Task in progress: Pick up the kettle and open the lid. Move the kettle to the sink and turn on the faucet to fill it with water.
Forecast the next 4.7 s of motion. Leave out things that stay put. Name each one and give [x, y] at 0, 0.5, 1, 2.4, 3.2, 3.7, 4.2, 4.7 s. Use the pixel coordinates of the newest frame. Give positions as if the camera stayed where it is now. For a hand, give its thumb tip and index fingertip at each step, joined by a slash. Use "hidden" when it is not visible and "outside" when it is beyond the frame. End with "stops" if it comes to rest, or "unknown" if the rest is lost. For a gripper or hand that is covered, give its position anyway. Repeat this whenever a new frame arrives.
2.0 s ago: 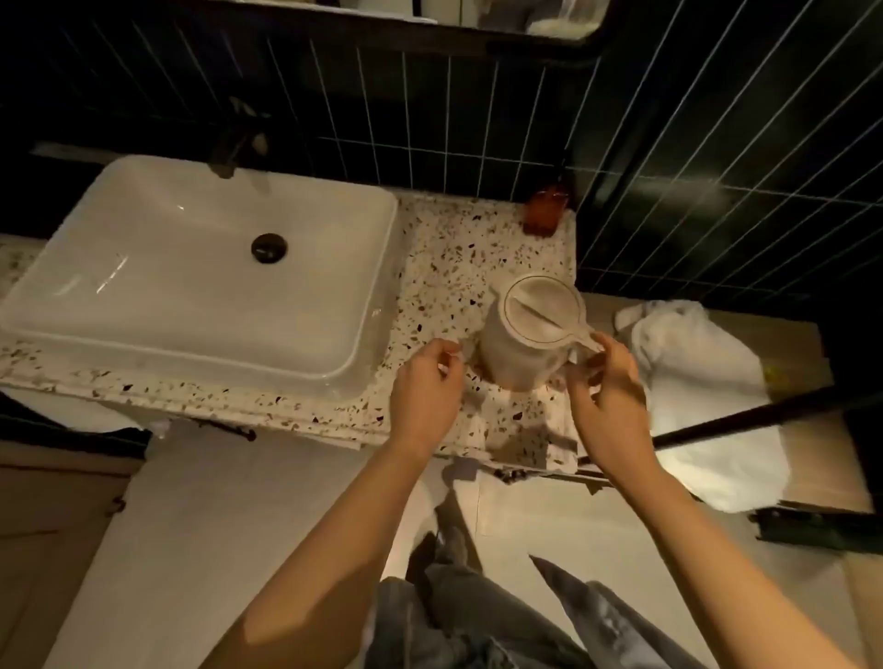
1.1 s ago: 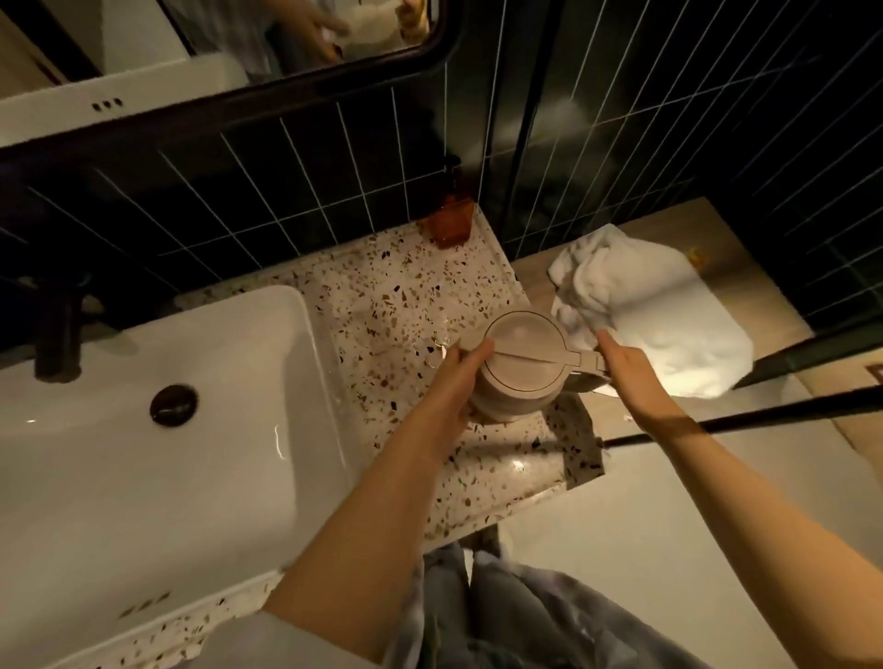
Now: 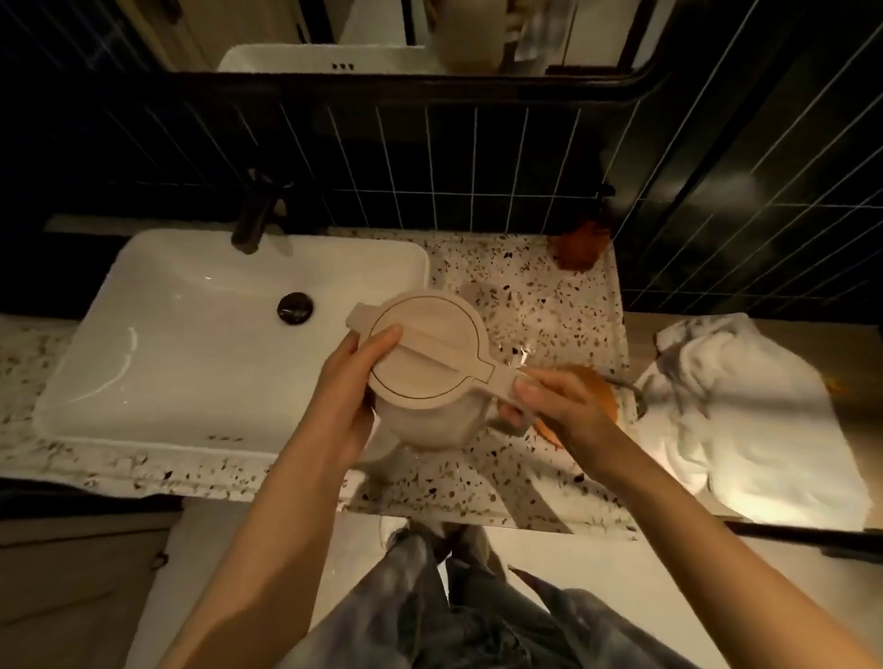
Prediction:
beige electric kettle with hinged lid: [430, 370] [347, 408] [333, 411] [344, 406] [249, 330] [251, 296] [254, 282] [263, 286]
left hand: [397, 330]/[400, 312] [319, 376]/[329, 359] [313, 377]/[279, 332] [284, 353]/[278, 343] [221, 280]/[250, 286] [241, 247]/[259, 257] [238, 258]/[247, 264] [216, 251]/[207, 229]
right hand: [512, 383]/[513, 420] [428, 420]/[431, 451] [412, 432]/[421, 463] [408, 396]/[421, 445] [295, 288]/[296, 318] [299, 261]/[288, 279] [299, 259]/[301, 290] [313, 271]/[307, 287]

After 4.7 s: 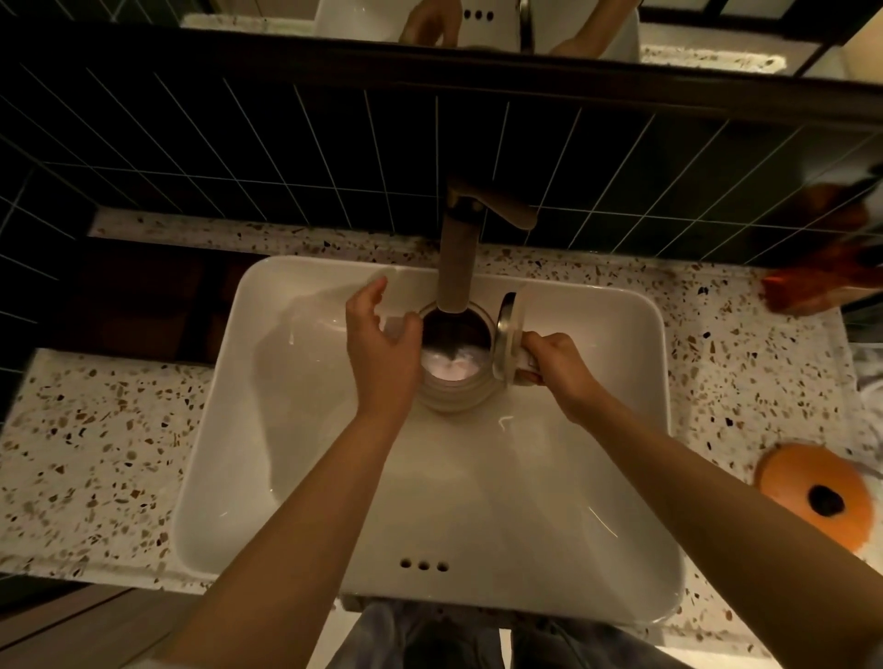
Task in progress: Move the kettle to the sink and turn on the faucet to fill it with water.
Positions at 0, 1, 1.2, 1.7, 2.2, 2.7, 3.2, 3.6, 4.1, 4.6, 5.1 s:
left hand: [408, 315]/[389, 280] [517, 215]/[507, 183] [514, 204]/[505, 171] [402, 311]/[386, 290] [410, 319]/[414, 313] [411, 319]/[416, 316] [410, 317]/[414, 315] [407, 317]/[411, 313] [406, 316]/[412, 314] [409, 316]/[416, 317] [412, 317]/[419, 317]
right hand: [519, 335]/[528, 365] [520, 325]/[515, 344] [517, 324]/[512, 342] [518, 324]/[520, 353] [516, 327]/[518, 353] [521, 329]/[526, 355] [520, 329]/[522, 355] [515, 329]/[523, 354] [514, 330]/[522, 353] [514, 330]/[512, 350] [516, 327]/[516, 348]

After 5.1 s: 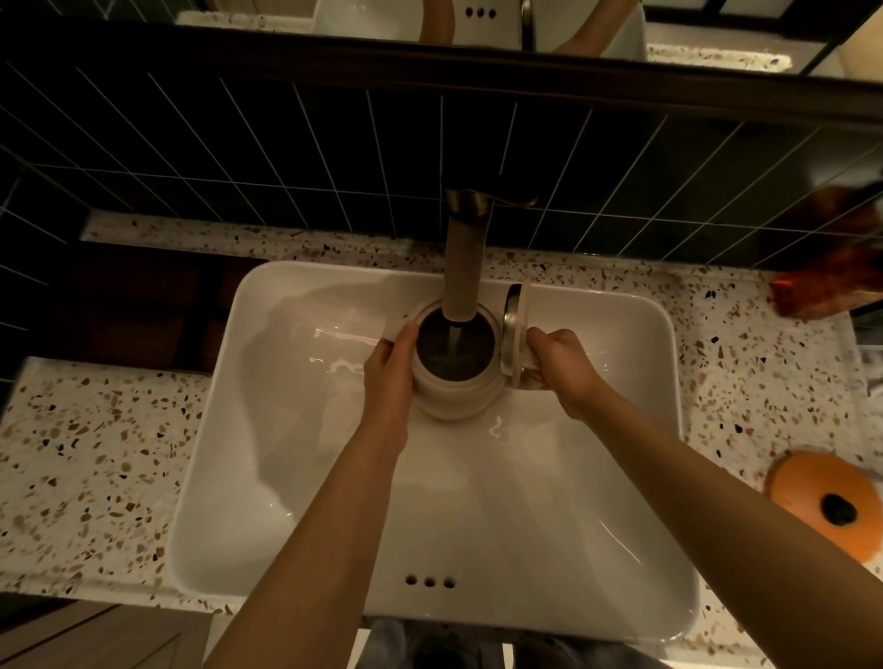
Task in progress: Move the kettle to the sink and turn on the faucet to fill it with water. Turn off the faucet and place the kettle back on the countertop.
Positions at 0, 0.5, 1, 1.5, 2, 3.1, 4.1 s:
beige electric kettle with hinged lid: [457, 359] [457, 358] [456, 355] [455, 357] [458, 358] [458, 360] [571, 505]
left hand: [416, 325]/[423, 325] [415, 322]/[417, 318] [390, 307]/[399, 301] [465, 222]/[466, 187] [490, 235]/[508, 188] [377, 336]/[410, 333] [503, 459]/[485, 418]
right hand: [523, 335]/[524, 357] [525, 335]/[531, 358] [523, 328]/[515, 351] [523, 331]/[521, 357] [527, 333]/[522, 353] [526, 333]/[515, 355] [717, 547]/[700, 576]

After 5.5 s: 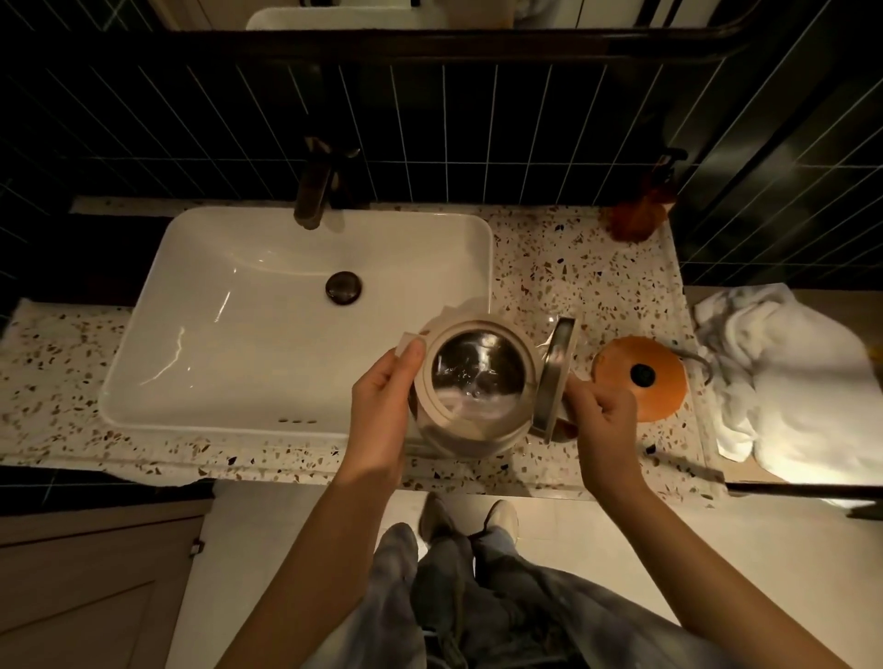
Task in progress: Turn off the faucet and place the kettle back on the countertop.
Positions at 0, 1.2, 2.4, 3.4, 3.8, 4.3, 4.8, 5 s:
beige electric kettle with hinged lid: [476, 386] [487, 383] [503, 376] [703, 351] [691, 355] [689, 346] [695, 354] [681, 351]
left hand: [422, 345]/[437, 349] [459, 358]/[459, 310] [460, 353]/[458, 333] [684, 340]/[647, 314] [673, 345]/[640, 318] [671, 338]/[643, 310] [674, 349]/[645, 317] [665, 341]/[637, 311]
right hand: [566, 375]/[558, 425] [569, 366]/[564, 401] [601, 360]/[576, 389] [787, 344]/[782, 357] [774, 354]/[769, 360] [773, 344]/[765, 356] [783, 351]/[773, 367] [756, 354]/[756, 349]

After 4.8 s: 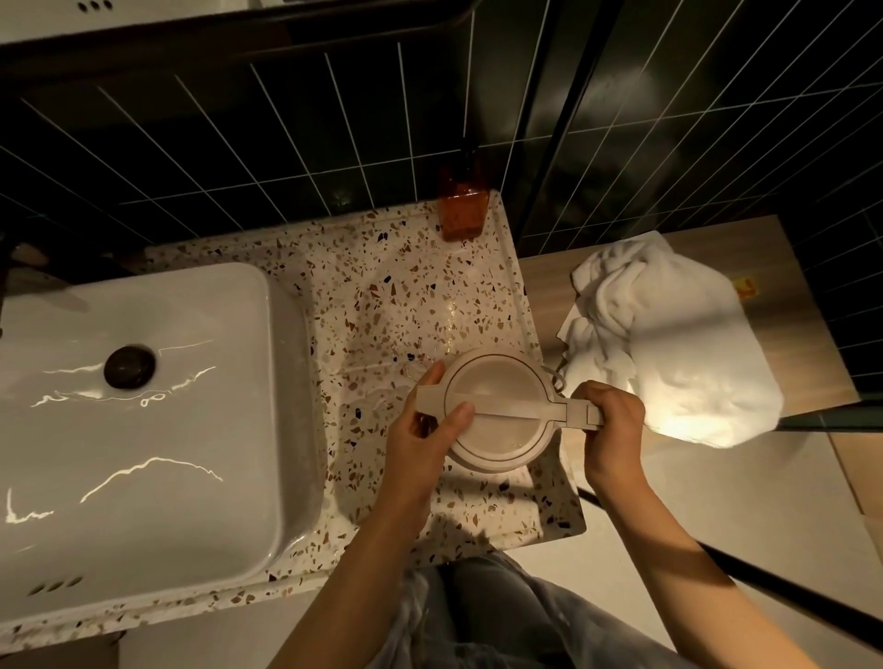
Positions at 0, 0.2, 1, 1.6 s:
right hand: [584, 393]/[579, 410] [571, 385]/[561, 392] [585, 400]/[575, 415] [600, 390]/[568, 399]

